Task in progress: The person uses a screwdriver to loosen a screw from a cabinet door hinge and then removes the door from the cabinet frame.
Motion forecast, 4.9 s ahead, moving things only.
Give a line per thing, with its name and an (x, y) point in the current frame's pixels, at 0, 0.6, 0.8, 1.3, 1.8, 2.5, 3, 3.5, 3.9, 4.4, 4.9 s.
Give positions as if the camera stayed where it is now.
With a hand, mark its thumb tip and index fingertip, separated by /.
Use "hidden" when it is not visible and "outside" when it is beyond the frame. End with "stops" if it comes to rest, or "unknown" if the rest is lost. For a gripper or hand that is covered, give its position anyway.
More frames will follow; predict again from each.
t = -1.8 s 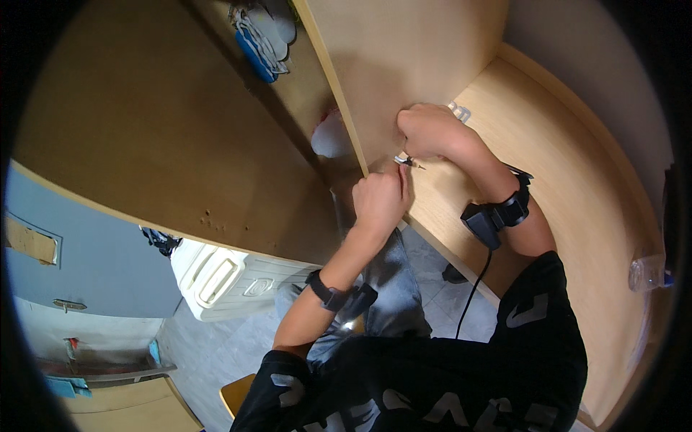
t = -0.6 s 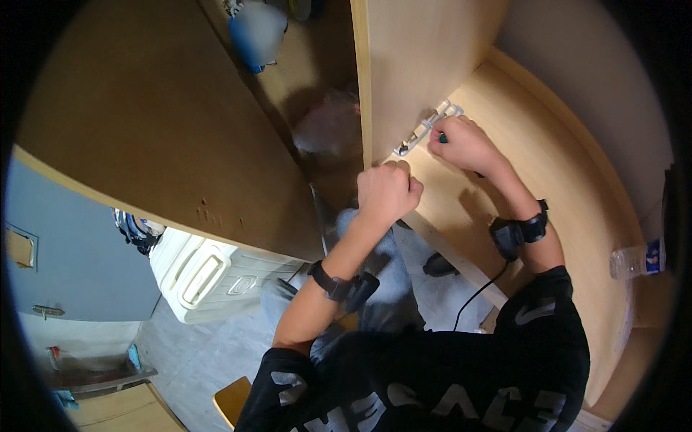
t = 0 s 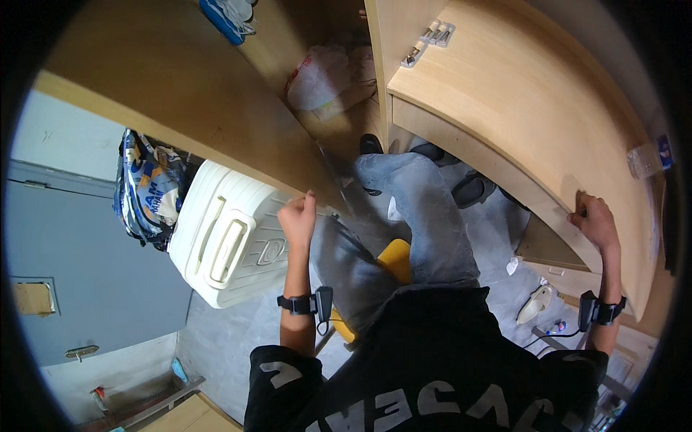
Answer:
green-handled screwdriver: (582, 210) (578, 207) hidden hidden hidden (561, 353) (530, 312) (538, 276) (544, 276) (528, 327) (504, 376)
tall wooden wardrobe door: (189, 97) (247, 63) (267, 57) (328, 39) (339, 46) (339, 46) (339, 46) hidden hidden hidden hidden
small wooden cabinet door: (568, 283) (568, 283) (568, 283) (568, 283) (568, 283) (568, 283) (568, 283) (568, 283) (577, 274) (570, 316) (566, 323)
left hand: (312, 192)/(309, 206) (355, 152)/(347, 172) (356, 144)/(350, 163) (383, 115)/(370, 134) (528, 278)/(523, 279) (520, 376)/(499, 388) (517, 271)/(518, 270) (521, 245)/(522, 246) (524, 248)/(525, 249) (528, 255)/(529, 256) (530, 262)/(530, 261)
right hand: (572, 219)/(583, 214) (567, 215)/(579, 212) (563, 209)/(575, 207) (567, 212)/(570, 206) (556, 209)/(561, 198) (557, 303)/(566, 309) (550, 285)/(554, 285) (538, 276)/(547, 273) (544, 275)/(552, 274) (530, 323)/(529, 326) (528, 364)/(525, 365)

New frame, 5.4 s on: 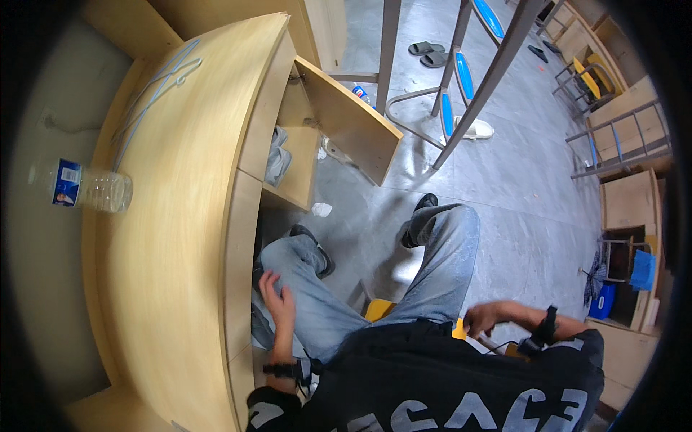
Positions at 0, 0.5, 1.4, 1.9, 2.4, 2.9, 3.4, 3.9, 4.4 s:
green-handled screwdriver: (483, 340) hidden hidden (588, 280) (422, 295) (375, 156) (373, 209) (405, 165) (414, 143)
small wooden cabinet door: (348, 124) (348, 124) (348, 124) (348, 124) (348, 124) (348, 124) (348, 124) (349, 116) (352, 105)
yellow chair with metal frame: (405, 326) (415, 330) (415, 339) (388, 324) stops
left hand: (286, 290)/(279, 279) (316, 349)/(320, 351) (291, 378)/(291, 379) (286, 397)/(284, 396) (346, 302)/(351, 302) (354, 180)/(359, 173) (364, 272)/(369, 274) (366, 216)/(368, 223) (377, 278)/(380, 286)
right hand: (470, 332)/(466, 332) (447, 375)/(445, 371) outside (534, 318)/(540, 309) (423, 309)/(403, 309) (397, 123)/(387, 123) (377, 176)/(372, 182) (410, 136)/(401, 135) (428, 115)/(424, 113)

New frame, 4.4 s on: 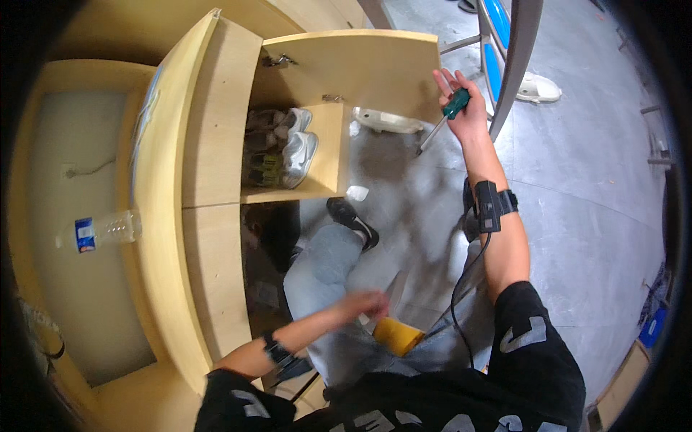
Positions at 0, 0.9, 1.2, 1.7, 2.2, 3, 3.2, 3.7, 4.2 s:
green-handled screwdriver: (446, 118) (439, 112) (472, 170) (418, 131) (407, 122) (394, 119) (424, 127) (547, 171) (510, 204)
small wooden cabinet door: (362, 73) (370, 68) (348, 97) (316, 152) (321, 145) (314, 138) (321, 133) (316, 137) (316, 137)
white clog: (387, 121) (387, 121) (387, 121) (387, 121) (385, 119) (398, 121) (405, 122) (495, 196) (495, 196)
left hand: (384, 298)/(388, 306) (420, 150)/(422, 138) (375, 147)/(378, 140) (316, 183)/(325, 178) (312, 209)/(322, 205) (303, 242)/(312, 239) (305, 236)/(314, 231) (309, 225)/(317, 220) (300, 228)/(309, 223)
right hand: (461, 77)/(456, 73) (463, 77)/(456, 74) (454, 131)/(445, 128) (417, 123)/(421, 126) (406, 119)/(409, 118) (396, 128)/(399, 127) (421, 129)/(422, 129) (549, 166)/(546, 168) (512, 208)/(514, 209)

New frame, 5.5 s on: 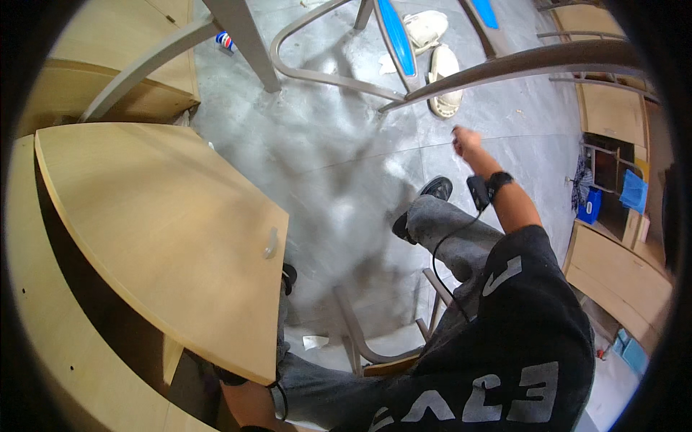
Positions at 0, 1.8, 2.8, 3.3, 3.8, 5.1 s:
green-handled screwdriver: (456, 140) (349, 127) (346, 128) (345, 128) (339, 135) (340, 132)
left hand: (220, 315)/(222, 301) (351, 173)/(352, 162) unknown
right hand: (451, 133)/(448, 130) (354, 142)/(347, 151) (357, 152)/(345, 137) (356, 153)/(347, 135) (352, 159)/(347, 141) (345, 160)/(345, 141)

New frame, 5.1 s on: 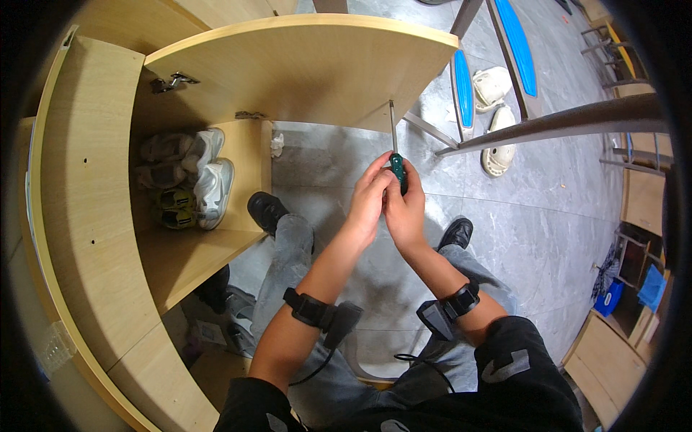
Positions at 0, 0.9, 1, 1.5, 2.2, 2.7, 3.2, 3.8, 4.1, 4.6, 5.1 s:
green-handled screwdriver: (396, 153) (393, 156) (390, 154) (390, 154) (379, 153) (386, 154) (381, 151) (381, 152) (382, 155) (387, 155) (389, 155)
left hand: (392, 172)/(395, 156) (376, 164)/(384, 161) (371, 164)/(381, 162) (378, 172)/(382, 171) (374, 191)/(364, 180) (364, 182)/(379, 189) (364, 174)/(368, 174) (371, 180)/(376, 183) (365, 181)/(381, 183) (385, 189)/(381, 192) (375, 182)/(387, 187)
right hand: (393, 178)/(398, 162) (393, 161)/(383, 172) (388, 160)/(379, 174) (376, 167)/(385, 175) (377, 156)/(367, 165) (378, 158)/(385, 168) (379, 157)/(372, 160) (383, 151)/(375, 162) (383, 154)/(368, 160) (383, 156)/(379, 161) (390, 156)/(378, 164)

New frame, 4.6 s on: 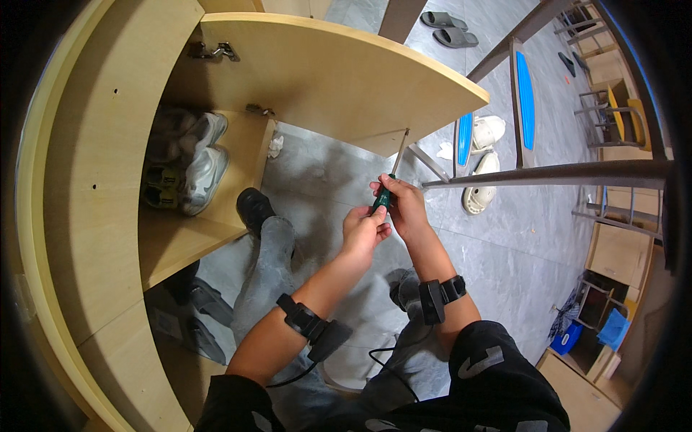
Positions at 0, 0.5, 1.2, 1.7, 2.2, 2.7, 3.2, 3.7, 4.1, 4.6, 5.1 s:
green-handled screwdriver: (390, 176) (392, 176) (391, 177) (386, 178) (375, 187) (377, 184) (383, 180) stops
left hand: (384, 207)/(377, 209) (376, 199)/(384, 205) (370, 201)/(382, 208) (370, 204)/(375, 208) (366, 214)/(374, 216) (371, 206)/(374, 211) (375, 201)/(383, 205) stops
right hand: (387, 176)/(381, 181) (394, 177)/(380, 183) (399, 175)/(382, 181) (380, 181)/(376, 186) (371, 193)/(371, 198) (375, 184)/(370, 192) (381, 180)/(379, 185) stops

